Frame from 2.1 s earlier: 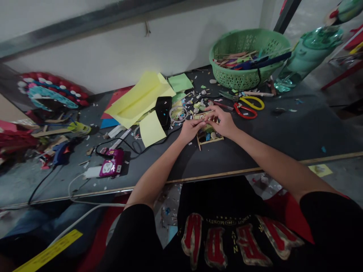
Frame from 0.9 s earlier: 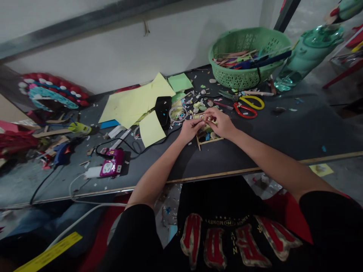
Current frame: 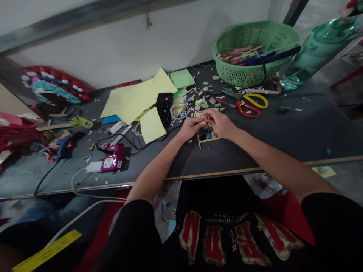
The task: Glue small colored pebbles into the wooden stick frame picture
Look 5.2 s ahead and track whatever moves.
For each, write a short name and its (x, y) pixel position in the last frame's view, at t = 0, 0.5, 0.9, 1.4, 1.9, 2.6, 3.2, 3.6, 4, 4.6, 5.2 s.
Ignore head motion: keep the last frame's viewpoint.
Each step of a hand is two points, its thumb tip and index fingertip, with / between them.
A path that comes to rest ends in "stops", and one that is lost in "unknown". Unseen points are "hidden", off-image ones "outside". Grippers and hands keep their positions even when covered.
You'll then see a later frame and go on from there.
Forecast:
left hand: (208, 123)/(207, 128) (208, 124)/(208, 127) (206, 121)/(208, 122) (206, 121)/(206, 116) (206, 123)/(205, 117) (205, 122)/(205, 118) (206, 124)/(206, 121) (206, 124)/(206, 119) (206, 124)/(206, 119) (206, 124)/(206, 119) (207, 125)/(207, 122)
right hand: (208, 121)/(202, 117) (206, 125)/(201, 121) (210, 120)/(207, 119) (207, 120)/(205, 109) (207, 121)/(205, 107) (208, 120)/(202, 110) (207, 122)/(203, 116) (207, 122)/(205, 118) stops

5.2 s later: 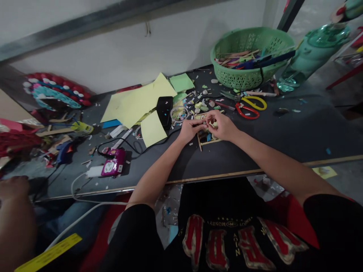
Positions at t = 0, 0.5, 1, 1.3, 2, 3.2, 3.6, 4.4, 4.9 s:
left hand: (207, 126)/(207, 124) (208, 127)/(207, 125) (205, 121)/(204, 117) (204, 120)/(204, 118) (204, 120)/(204, 118) (208, 127)/(208, 123) (208, 124)/(208, 123) (202, 120)/(201, 121) (204, 127)/(207, 127)
right hand: (209, 125)/(207, 121) (208, 125)/(206, 120) (211, 122)/(208, 116) (212, 120)/(209, 115) (209, 122)/(204, 113) (207, 125)/(204, 121) (205, 131)/(200, 121) (207, 121)/(208, 122) (210, 114)/(211, 117)

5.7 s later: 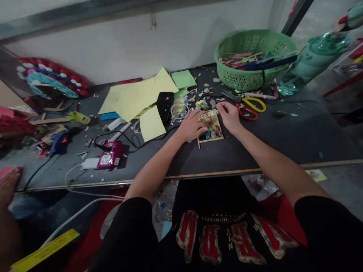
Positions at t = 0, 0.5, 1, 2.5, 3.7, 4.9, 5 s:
left hand: (208, 130)/(209, 125) (187, 110)/(185, 111) (196, 116)/(192, 118) (206, 121)/(206, 119) (191, 114)/(194, 113) (197, 118)/(199, 117) (197, 118)/(199, 117)
right hand: (217, 104)/(216, 109) (211, 113)/(211, 115) (215, 107)/(215, 109) (211, 108)/(211, 110) (205, 124)/(206, 125) (204, 133)/(204, 132) (205, 134)/(204, 132)

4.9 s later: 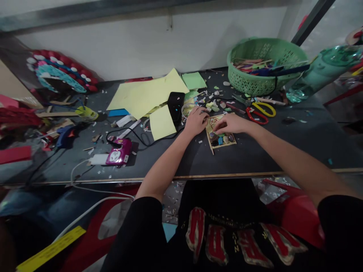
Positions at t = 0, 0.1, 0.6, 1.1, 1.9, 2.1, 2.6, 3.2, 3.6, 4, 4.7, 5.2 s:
short white glue stick: hidden hidden hidden hidden (242, 100) (230, 107) (217, 110) (216, 116) (214, 118) (213, 121) (210, 126) (212, 124)
left hand: (208, 119)/(209, 118) (208, 119)/(209, 118) (207, 119)/(209, 117) (206, 120)/(208, 117) (197, 114)/(197, 110) (197, 116)/(195, 117) (211, 116)/(210, 114) (210, 118)/(212, 114) (212, 122)/(211, 120) (210, 122)/(211, 119) (215, 130)/(212, 125) (215, 130)/(208, 128)
right hand: (216, 134)/(214, 133) (216, 135)/(215, 133) (216, 136)/(220, 130) (209, 125)/(207, 112) (242, 99)/(237, 102) (231, 107)/(227, 108) (229, 109)/(229, 105) (217, 119)/(215, 117) (217, 121)/(213, 120) (218, 120)/(215, 119) (217, 126)/(212, 123) (215, 126)/(211, 125)

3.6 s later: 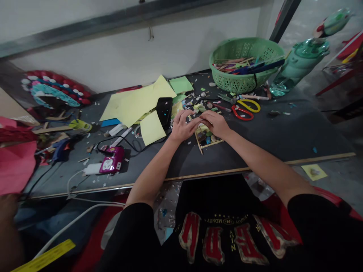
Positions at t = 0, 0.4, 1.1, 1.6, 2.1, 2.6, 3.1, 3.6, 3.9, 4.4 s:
short white glue stick: (199, 120) (198, 123) (195, 128) (197, 125) (196, 122) (197, 115) stops
left hand: (198, 123)/(198, 121) (196, 123)/(198, 120) (200, 131)/(199, 126) (199, 131)/(195, 129) (199, 127)/(196, 123) (195, 121)/(197, 125) (198, 121)/(193, 126) (197, 121)/(192, 125) (198, 122)/(194, 124) (200, 124)/(197, 126)
right hand: (201, 122)/(198, 121) (202, 121)/(200, 121) (201, 127)/(197, 124) (199, 128)/(196, 126) (199, 124)/(197, 124) (203, 117)/(198, 111) (203, 117)/(202, 118) (200, 119)/(197, 117) (202, 120)/(201, 121) (202, 118)/(202, 120)

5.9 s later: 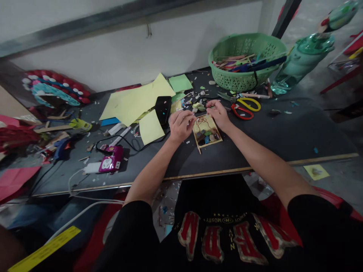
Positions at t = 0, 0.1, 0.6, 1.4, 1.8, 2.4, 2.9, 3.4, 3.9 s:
left hand: (195, 121)/(194, 119) (197, 123)/(194, 118) (192, 118)/(190, 114) (195, 116)/(196, 117) (182, 106)/(184, 99) (186, 102)/(188, 100) (187, 96)/(188, 95) (195, 109)/(195, 108) (193, 110)/(196, 107)

